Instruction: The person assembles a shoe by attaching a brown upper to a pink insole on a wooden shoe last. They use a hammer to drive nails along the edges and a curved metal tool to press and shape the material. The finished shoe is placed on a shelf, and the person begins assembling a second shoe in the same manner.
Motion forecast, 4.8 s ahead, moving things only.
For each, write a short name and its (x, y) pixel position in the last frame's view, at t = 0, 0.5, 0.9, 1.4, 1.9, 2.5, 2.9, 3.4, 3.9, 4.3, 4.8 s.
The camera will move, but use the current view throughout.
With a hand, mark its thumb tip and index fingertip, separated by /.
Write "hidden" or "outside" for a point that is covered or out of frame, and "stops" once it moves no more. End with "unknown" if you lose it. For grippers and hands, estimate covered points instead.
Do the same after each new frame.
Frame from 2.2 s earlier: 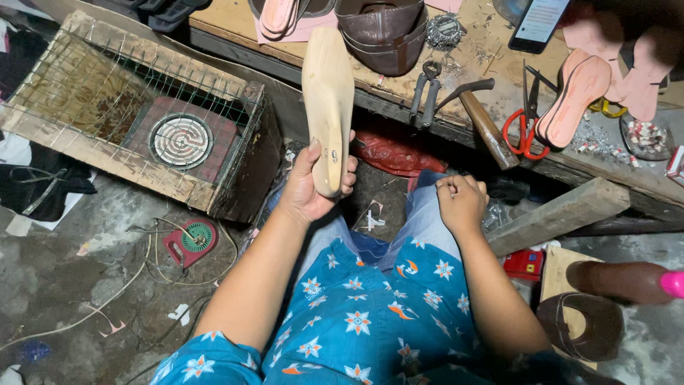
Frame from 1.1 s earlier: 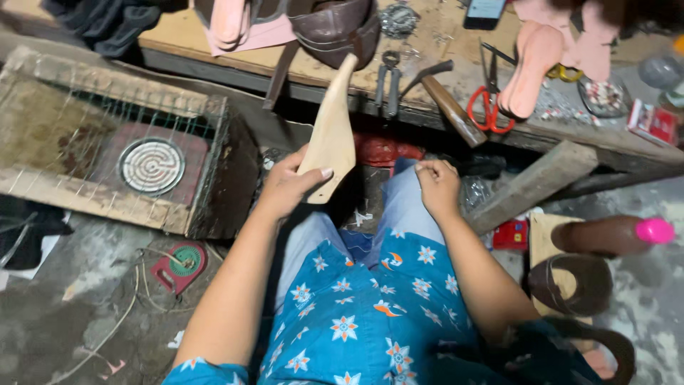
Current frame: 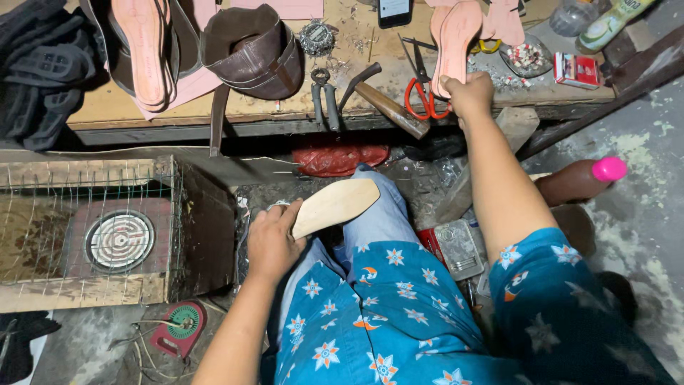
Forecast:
wooden shoe last: (333, 205) (334, 216) (335, 214) (314, 224) stops
pink and brown insole: (455, 45) (457, 41) (319, 163) (259, 206) (241, 232) (269, 229) (245, 227) (248, 214) (123, 89) (155, 171) (222, 159)
wooden-handled cobbler's hammer: (387, 107) (387, 107) (387, 107) (375, 94) (382, 106) (361, 175) (360, 164) (405, 146) (405, 155) (365, 182) (374, 108)
left hand: (301, 240)/(301, 201) (311, 247)/(303, 217) (315, 232)/(296, 200) (247, 180)/(243, 164) (211, 174)/(235, 175) (226, 170)/(263, 173) (233, 170)/(258, 167) (287, 213)/(272, 202) (150, 175)/(139, 170) (258, 197)/(266, 183) (292, 222)/(292, 209)
right hand: (440, 72)/(457, 75) (436, 103)/(442, 101) (366, 174)/(365, 167) (383, 124)/(390, 97) (378, 137)/(375, 117) (358, 203)/(348, 195) (366, 197)/(355, 188) (404, 181)/(382, 145) (396, 186)/(385, 160) (369, 204)/(355, 187) (378, 136)/(378, 111)

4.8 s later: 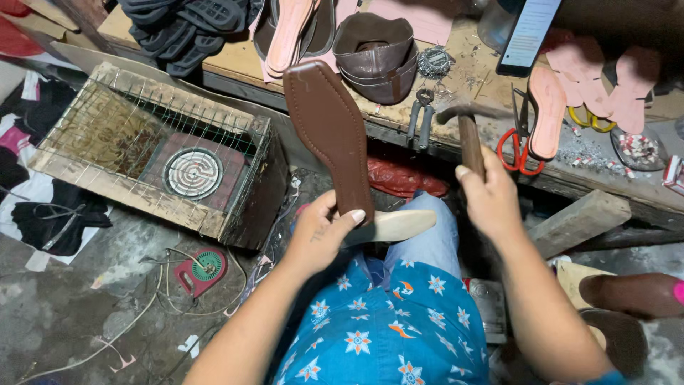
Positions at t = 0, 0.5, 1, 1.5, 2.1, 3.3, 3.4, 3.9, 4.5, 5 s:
wooden shoe last: (393, 226) (393, 226) (399, 229) (374, 218) (353, 227) (375, 199) (378, 200) (378, 200) (379, 198) (375, 226)
pink and brown insole: (333, 139) (347, 166) (393, 225) (395, 207) (367, 215) (372, 221) (370, 223) (363, 223) (363, 221) (374, 216)
wooden-handled cobbler's hammer: (470, 144) (489, 121) (503, 142) stops
left hand: (359, 216)/(362, 205) (350, 229)/(353, 218) (358, 232)/(375, 210) (352, 236)/(347, 200) (348, 239)/(344, 202) (324, 229)/(325, 212) (319, 233)/(320, 216) (313, 236)/(314, 219) (313, 235)/(313, 218) (329, 219)/(329, 208)
right hand: (463, 171)/(471, 149) (493, 141)/(504, 121) (405, 240)/(401, 200) (402, 234)/(402, 197) (380, 236)/(370, 202) (431, 223)/(433, 200) (425, 230)/(430, 206) (415, 227)/(420, 209) (415, 222)/(417, 210) (428, 220)/(427, 210)

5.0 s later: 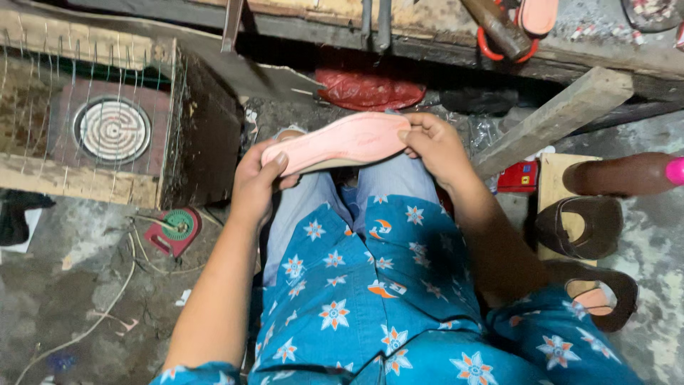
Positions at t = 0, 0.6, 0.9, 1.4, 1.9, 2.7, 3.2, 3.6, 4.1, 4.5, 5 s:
pink and brown insole: (338, 143) (326, 143) (325, 141) (324, 141) (325, 144) (344, 141) (345, 134) stops
left hand: (283, 158)/(283, 144) (305, 141)/(303, 134) (312, 166)/(298, 126) (313, 165)/(298, 126) (312, 169)/(297, 128) (305, 172)/(294, 137) (308, 167)/(296, 132) stops
right hand: (402, 136)/(400, 125) (340, 159)/(333, 122) (343, 157)/(334, 124) (342, 157)/(333, 124) (339, 160)/(330, 127) outside outside outside outside outside outside

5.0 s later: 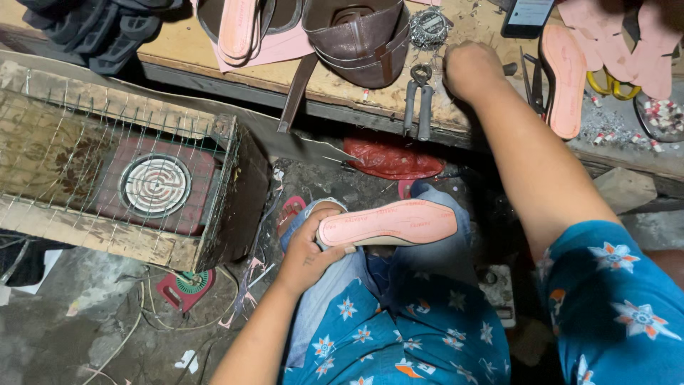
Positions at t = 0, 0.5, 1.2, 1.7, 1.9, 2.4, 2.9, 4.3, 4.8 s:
wooden shoe last: (383, 241) (382, 240) (384, 236) (383, 237) (382, 236) (381, 237) (385, 237) (382, 242) (327, 253)
pink and brown insole: (389, 224) (387, 223) (388, 220) (387, 220) (387, 219) (387, 220) (387, 221) (387, 225) (411, 237)
right hand: (451, 65)/(452, 57) (451, 62)/(449, 50) (430, 59)/(431, 51) (448, 48)/(447, 43) (449, 59)/(449, 53) (451, 55)/(454, 50) (458, 55)/(464, 51) (444, 62)/(442, 56) (337, 240)/(341, 235)

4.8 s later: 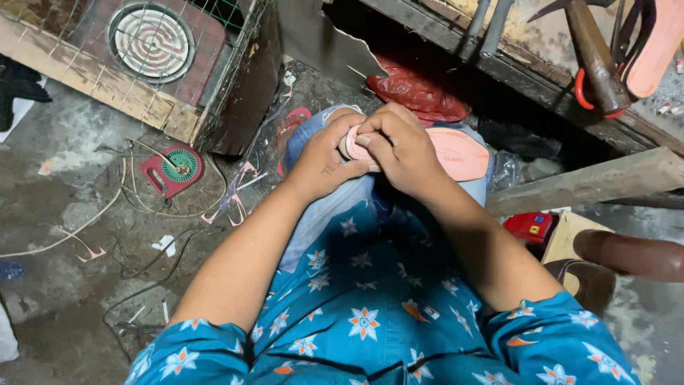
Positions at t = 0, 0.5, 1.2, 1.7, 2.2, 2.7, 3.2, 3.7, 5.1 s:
wooden shoe last: (346, 150) (344, 150) (344, 150) (344, 151) (405, 167) (406, 167) (342, 145) (341, 145) (399, 204)
pink and brown insole: (444, 153) (444, 155) (444, 154) (449, 151) (415, 149) (415, 149) (428, 146) (427, 148) (393, 143)
wooden-handled cobbler's hammer: (594, 53) (594, 53) (594, 53) (594, 53) (594, 53) (609, 25) (401, 156) (404, 156) (582, 83)
left hand: (373, 169)/(368, 127) (372, 171)/(367, 125) (370, 169)/(366, 123) (372, 168)/(365, 126) (372, 169)/(368, 123) (370, 168)/(367, 123) (369, 166)/(367, 120) (367, 166)/(363, 123) (385, 179)/(418, 175)
right hand: (363, 137)/(368, 133) (361, 139)/(365, 135) (354, 140)/(361, 134) (348, 148)/(355, 138) (491, 89)/(514, 64) (586, 69)/(608, 45) (407, 192)/(417, 143) (407, 190)/(413, 145) (433, 162)/(441, 122)

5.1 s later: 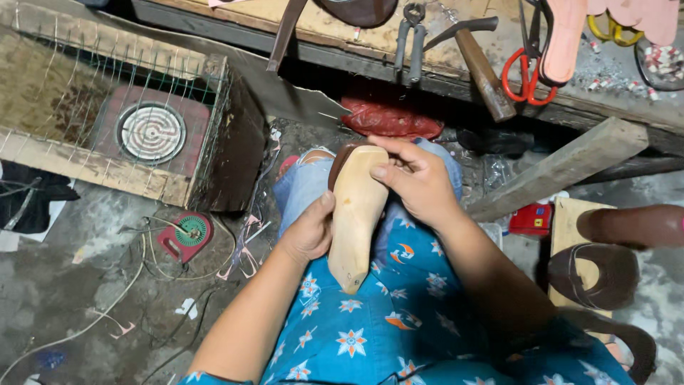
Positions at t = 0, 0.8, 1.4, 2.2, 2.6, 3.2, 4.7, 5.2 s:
wooden shoe last: (356, 214) (338, 219) (350, 229) (316, 185) (314, 181) (326, 175) (327, 157) (325, 157)
pink and brown insole: (338, 164) (316, 166) (342, 178) (388, 173) (340, 165) (347, 158) (347, 143) (344, 142)
left hand: (334, 194)/(369, 186) (320, 186)/(337, 166) (346, 212)/(358, 168) (391, 201)/(400, 151) (402, 197)/(408, 165) (408, 189)/(412, 158) (407, 168)/(411, 138) (406, 168)/(410, 138)
right hand: (376, 172)/(375, 138) (355, 185)/(357, 147) (365, 198)/(359, 173) (423, 193)/(423, 175) (425, 193)/(426, 176) (467, 43)/(469, 37) outside (422, 0)/outside

